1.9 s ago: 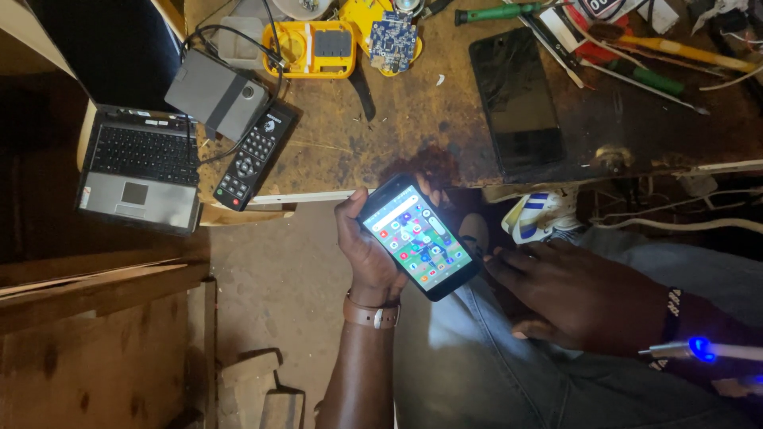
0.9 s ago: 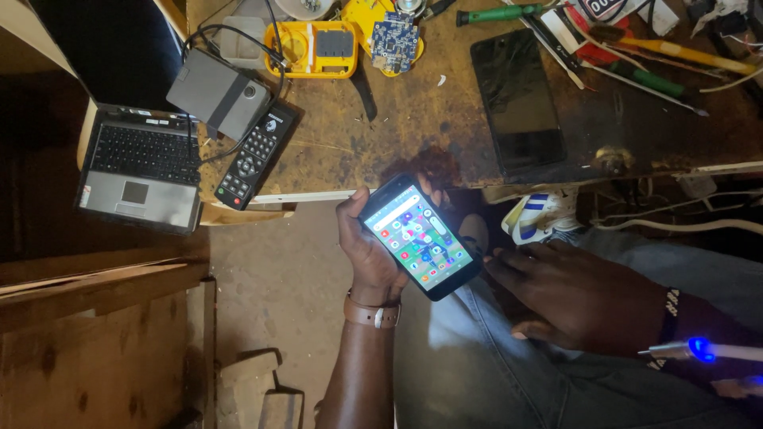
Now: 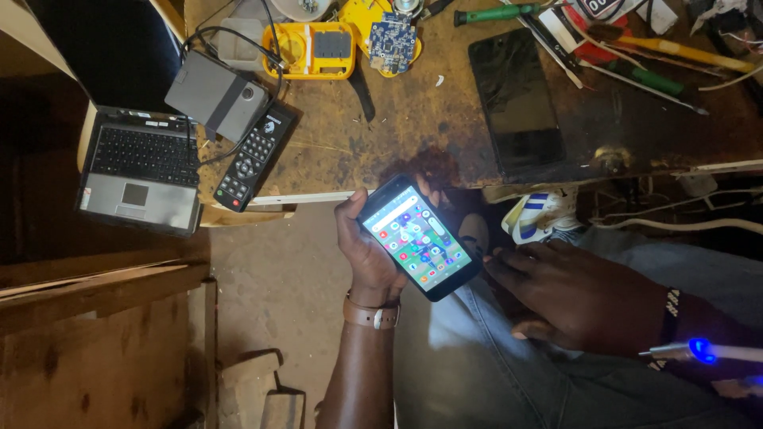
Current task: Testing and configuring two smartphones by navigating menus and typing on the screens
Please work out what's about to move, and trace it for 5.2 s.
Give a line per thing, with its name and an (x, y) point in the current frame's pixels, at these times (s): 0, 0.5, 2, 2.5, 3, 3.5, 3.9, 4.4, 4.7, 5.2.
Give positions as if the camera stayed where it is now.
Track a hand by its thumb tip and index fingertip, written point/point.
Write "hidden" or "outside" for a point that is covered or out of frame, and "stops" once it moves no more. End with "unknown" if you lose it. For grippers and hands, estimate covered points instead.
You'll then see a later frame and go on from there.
smaller black smartphone: (418, 238) (419, 238) (419, 237) (419, 238) (419, 235) (421, 234) (421, 230) (433, 193) (416, 191) (417, 190)
left hand: (360, 193)/(415, 182) (361, 193)/(417, 183) (363, 190)/(416, 174) (367, 191)/(417, 178) (359, 191)/(400, 178) (359, 194)/(395, 180) (347, 180)/(407, 150) (382, 178)/(468, 173) (349, 184)/(422, 162) (345, 185)/(421, 159)
right hand: (511, 334)/(487, 264) (509, 335)/(487, 264) (466, 332)/(473, 292) (472, 326)/(480, 314) (466, 219)/(432, 228) (465, 228)/(444, 254) (471, 226)/(456, 242) (490, 204)/(445, 196) (458, 264)/(435, 292) (444, 358)/(436, 338)

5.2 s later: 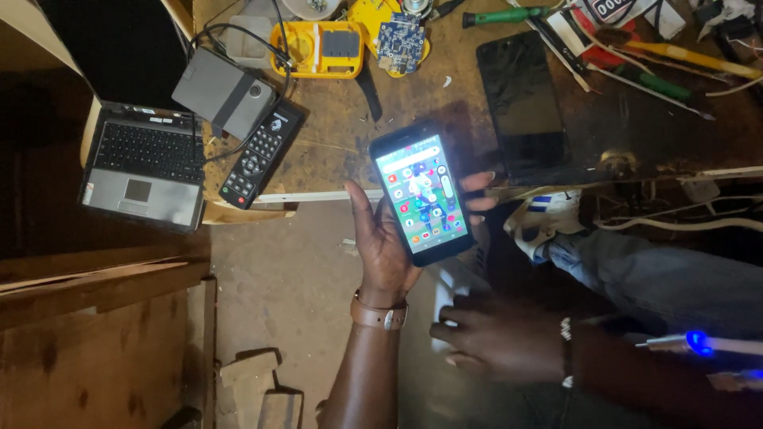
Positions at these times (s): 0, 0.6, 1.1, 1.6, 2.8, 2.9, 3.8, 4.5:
left hand: (350, 187)/(427, 163) (354, 186)/(454, 169) (359, 187)/(442, 175) (356, 186)/(446, 166) (361, 187)/(439, 175) (359, 187)/(439, 178) stops
right hand: (445, 362)/(438, 342) (479, 292)/(477, 287) (497, 247)/(483, 243) (506, 249)/(494, 260) (500, 311)/(470, 309) (503, 314)/(480, 317) (516, 301)/(467, 289) (513, 301)/(470, 292)

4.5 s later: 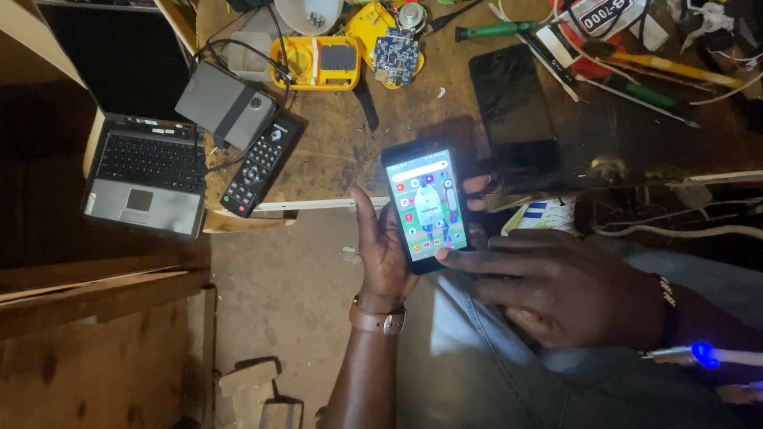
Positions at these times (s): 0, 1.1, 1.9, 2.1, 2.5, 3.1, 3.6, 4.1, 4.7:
right hand: (506, 303)/(464, 295) (509, 304)/(465, 294) (476, 337)/(479, 336) (476, 333)/(483, 331) (488, 320)/(473, 318) (494, 321)/(482, 318) (496, 310)/(482, 307) (502, 296)/(494, 294) (493, 304)/(484, 299)

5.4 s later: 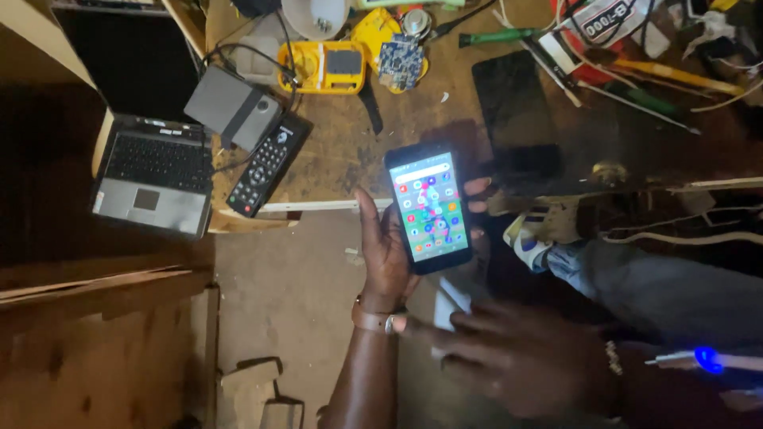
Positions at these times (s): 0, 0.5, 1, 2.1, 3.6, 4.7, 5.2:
left hand: (360, 198)/(433, 187) (354, 198)/(427, 185) (355, 199)/(435, 182) (353, 196)/(450, 169) (356, 197)/(452, 169) (357, 197)/(454, 169) (364, 197)/(466, 180)
right hand: (451, 370)/(432, 354) (450, 409)/(444, 392) (452, 414)/(447, 396) (445, 411)/(448, 397) (445, 414)/(451, 397) (444, 418)/(454, 396) (479, 293)/(473, 292)

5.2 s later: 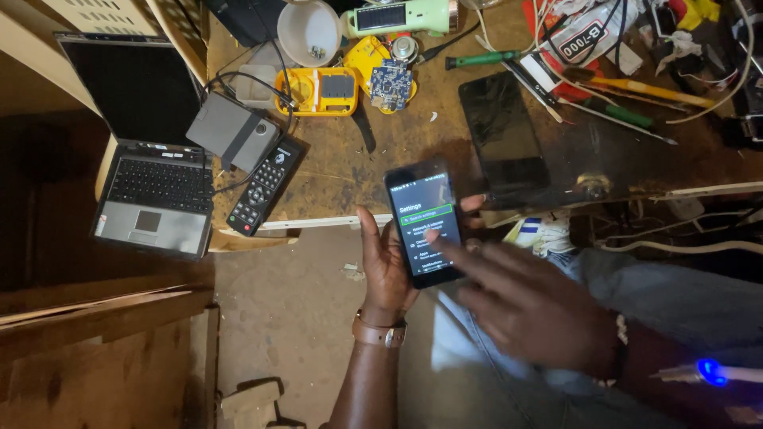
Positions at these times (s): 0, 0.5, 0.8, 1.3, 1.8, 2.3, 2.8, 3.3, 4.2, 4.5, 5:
smaller black smartphone: (426, 225) (430, 228) (426, 224) (425, 224) (412, 217) (411, 218) (405, 214) (404, 215) (398, 217) (387, 199) (392, 203)
larger black smartphone: (504, 138) (504, 138) (504, 138) (502, 139) (587, 82) (521, 138) (514, 135) (513, 136) (469, 208) (461, 249) (507, 285)
left hand: (358, 209)/(455, 192) (364, 212)/(453, 199) (360, 211)/(439, 199) (359, 210)/(445, 193) (345, 210)/(431, 177) (344, 209)/(426, 178) (333, 208)/(404, 198) (333, 206)/(402, 198) (341, 208)/(410, 188) (336, 197)/(401, 183) (336, 197)/(404, 178)
right hand: (469, 300)/(464, 298) (470, 299)/(469, 296) (505, 240)/(479, 224) (488, 193)/(541, 112) (569, 131)/(559, 69) (564, 133)/(492, 140) (572, 149)/(494, 132) (519, 209)/(498, 129) (527, 236)/(454, 224) (547, 275)/(442, 229) (637, 324)/(467, 249)

